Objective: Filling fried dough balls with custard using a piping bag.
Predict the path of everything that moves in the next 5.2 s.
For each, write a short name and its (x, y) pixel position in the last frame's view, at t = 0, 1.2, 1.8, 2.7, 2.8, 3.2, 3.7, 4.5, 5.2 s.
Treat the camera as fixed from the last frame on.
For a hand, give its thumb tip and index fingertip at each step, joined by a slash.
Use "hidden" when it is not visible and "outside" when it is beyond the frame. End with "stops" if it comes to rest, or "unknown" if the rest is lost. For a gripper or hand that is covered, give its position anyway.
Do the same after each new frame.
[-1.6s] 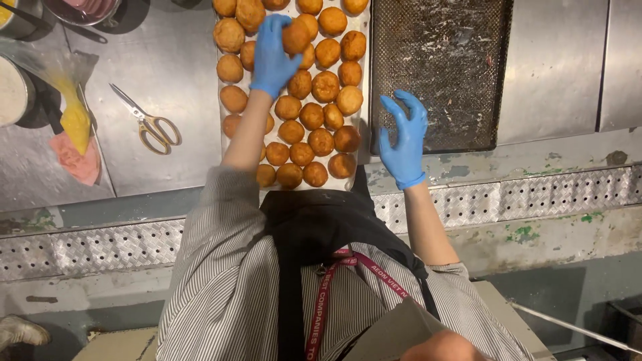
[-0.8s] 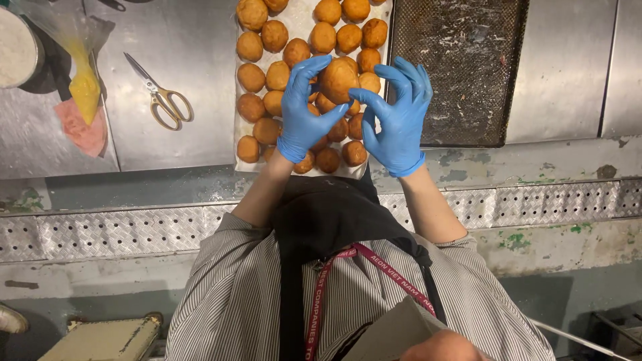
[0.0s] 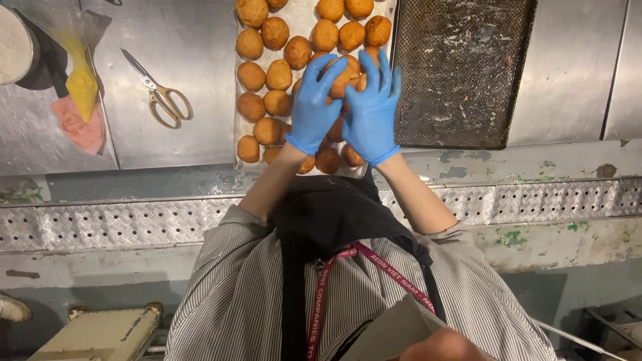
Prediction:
fried dough ball: (343, 76) (288, 37) stops
fried dough ball: (252, 11) (245, 25) (290, 206) (304, 146) (308, 140) (234, 37) stops
fried dough ball: (275, 32) (275, 32) (275, 32) (275, 32) (275, 32) (275, 32) (271, 53) (281, 147) (290, 143)
left hand: (343, 97)/(345, 64) (253, 38)/(227, 6) (326, 114)/(313, 83) (330, 120)/(333, 97) (325, 110)/(333, 88) (251, 39)/(238, 11) (265, 64)/(273, 31) (331, 113)/(314, 78) (334, 113)/(323, 90)
right hand: (347, 108)/(345, 91) (370, 114)/(365, 83) (345, 129)/(319, 111) (343, 124)/(328, 103) (347, 123)/(331, 94) (349, 124)/(336, 93) (379, 123)/(372, 94) (351, 123)/(335, 100) (354, 121)/(333, 104)

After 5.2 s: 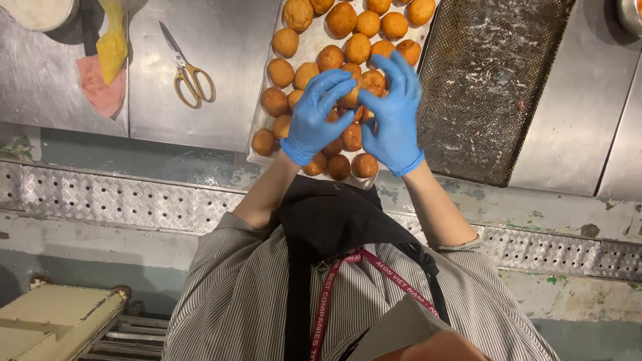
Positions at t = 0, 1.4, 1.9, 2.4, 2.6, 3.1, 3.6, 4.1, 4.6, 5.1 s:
fried dough ball: (347, 92) hidden (314, 39) stops
fried dough ball: (321, 3) (341, 39) (362, 67) (366, 75) (361, 80) (350, 73) (319, 3) stops
fried dough ball: outside outside outside outside outside outside outside outside outside (321, 117)
left hand: (355, 108)/(352, 83) (339, 68)/(325, 26) (352, 98)/(343, 65) (357, 104)/(349, 71) (344, 105)/(349, 75) (334, 100)/(341, 72) (304, 18)/outside (300, 1)/outside (313, 18)/outside (331, 120)/(317, 86)
right hand: (372, 120)/(356, 99) (382, 127)/(382, 97) (370, 114)/(358, 88) (364, 112)/(356, 92) (353, 123)/(349, 106) (346, 119)/(338, 110) (372, 120)/(367, 85) (395, 129)/(397, 97) (397, 127)/(400, 97) (348, 133)/(333, 109)

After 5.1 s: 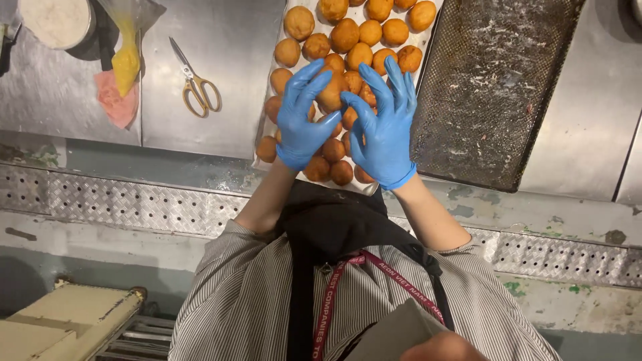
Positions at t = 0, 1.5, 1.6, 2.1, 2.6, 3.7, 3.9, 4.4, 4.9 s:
fried dough ball: (331, 90) hidden hidden outside stops
fried dough ball: hidden outside outside (364, 61) (355, 65) outside outside stops
fried dough ball: outside outside outside outside outside outside outside outside (396, 45)
left hand: (341, 110)/(328, 74) outside outside (369, 95)/(357, 45) (364, 86)/(355, 59) outside (328, 4)/outside (373, 83)/(355, 24) (367, 89)/(355, 57)
right hand: (358, 121)/(344, 96) (413, 141)/(421, 105) (414, 138)/(424, 104) (382, 115)/(368, 89) (364, 120)/(358, 86) (425, 113)/(436, 79) (416, 119)/(426, 88) (384, 103)/(378, 73) (379, 109)/(370, 80)

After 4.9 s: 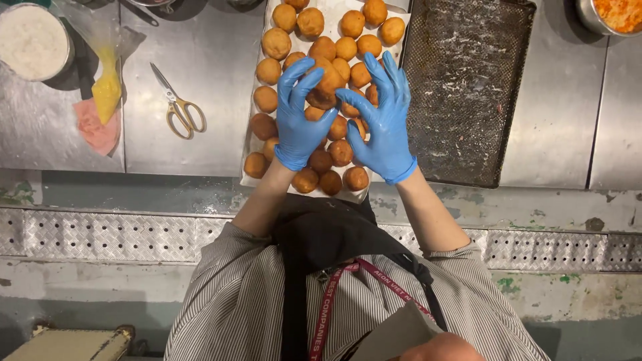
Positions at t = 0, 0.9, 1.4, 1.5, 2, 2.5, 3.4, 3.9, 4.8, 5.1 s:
fried dough ball: (323, 82) (361, 82) (323, 18) stops
fried dough ball: (352, 24) (352, 24) (332, 19) (331, 21) (367, 79) (364, 109) (362, 114) (375, 124) (354, 110) (362, 107)
left hand: (338, 102)/(321, 72) (356, 97)/(364, 79) (317, 21)/outside (327, 13)/(338, 3) (357, 110)/(346, 73) (359, 117)/(348, 76) (358, 134)/(338, 72) (366, 138)/(356, 93) (348, 114)/(354, 98) (351, 115)/(356, 105)
right hand: (351, 120)/(338, 93) (373, 127)/(366, 95) (415, 141)/(427, 110) (409, 136)/(421, 107) (367, 125)/(361, 98) (356, 134)/(347, 104) (361, 121)/(365, 109) (362, 128)/(379, 96) (370, 116)/(359, 109) (369, 132)/(356, 117)

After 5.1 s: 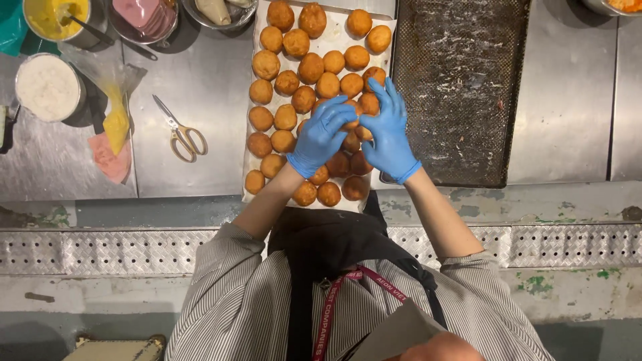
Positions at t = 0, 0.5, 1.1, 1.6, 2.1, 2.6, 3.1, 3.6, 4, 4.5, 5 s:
fried dough ball: (349, 114) (340, 94) (325, 58) stops
fried dough ball: (358, 23) (358, 23) (355, 85) (339, 116) (333, 114) (337, 126) (359, 68) (315, 38) stops
fried dough ball: (378, 38) (378, 38) (378, 38) (378, 38) (378, 38) (378, 38) (378, 38) (356, 53) (376, 85) (353, 119) (375, 116)
left hand: (348, 121)/(352, 111) (336, 29)/(334, 6) (365, 117)/(353, 67) (350, 138)/(337, 99) (347, 130)/(334, 97) (345, 132)/(341, 111) (362, 81)/(359, 55) (345, 56)/(366, 27) (378, 106)/(378, 66) (359, 133)/(354, 106) (378, 124)/(381, 106)
right hand: (369, 137)/(354, 123) (404, 134)/(410, 102) (369, 121)/(370, 94) (357, 132)/(357, 112) (347, 141)/(346, 128) (358, 141)/(345, 129) (377, 145)/(376, 110) (397, 161)/(404, 130) (398, 138)/(401, 110) (382, 130)/(366, 117) (380, 153)/(384, 120)

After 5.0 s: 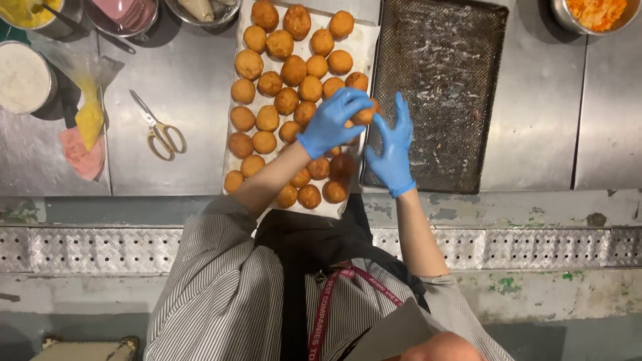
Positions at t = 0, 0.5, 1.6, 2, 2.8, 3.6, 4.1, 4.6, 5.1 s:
fried dough ball: (363, 110) (334, 56) (334, 56) (334, 56) (334, 56) (334, 56) (334, 56) hidden hidden
piping bag of yellow custard: (89, 116) (89, 116) (89, 116) (89, 116) (54, 122) (120, 124) (134, 117) (144, 126) (333, 147)
pink cloth: (83, 154) (83, 154) (82, 174) (41, 168) (106, 163) (84, 168) (114, 161) (117, 156) (103, 136)
left hand: (366, 119)/(370, 101) (341, 68)/(333, 23) (103, 177)/(106, 181) (94, 174)/(101, 177) (126, 168)/(127, 172) (92, 159)/(111, 154) (106, 161)/(106, 155) (117, 159)/(107, 152) (219, 142)/(215, 121)
right hand: (367, 147)/(372, 115) (387, 145)/(412, 114) (141, 171)/(121, 146) (92, 191)/(77, 177) (101, 120)/(122, 119) (85, 173)/(90, 168) (123, 94)/(139, 99) (137, 90)/(137, 103) (353, 130)/(349, 129)

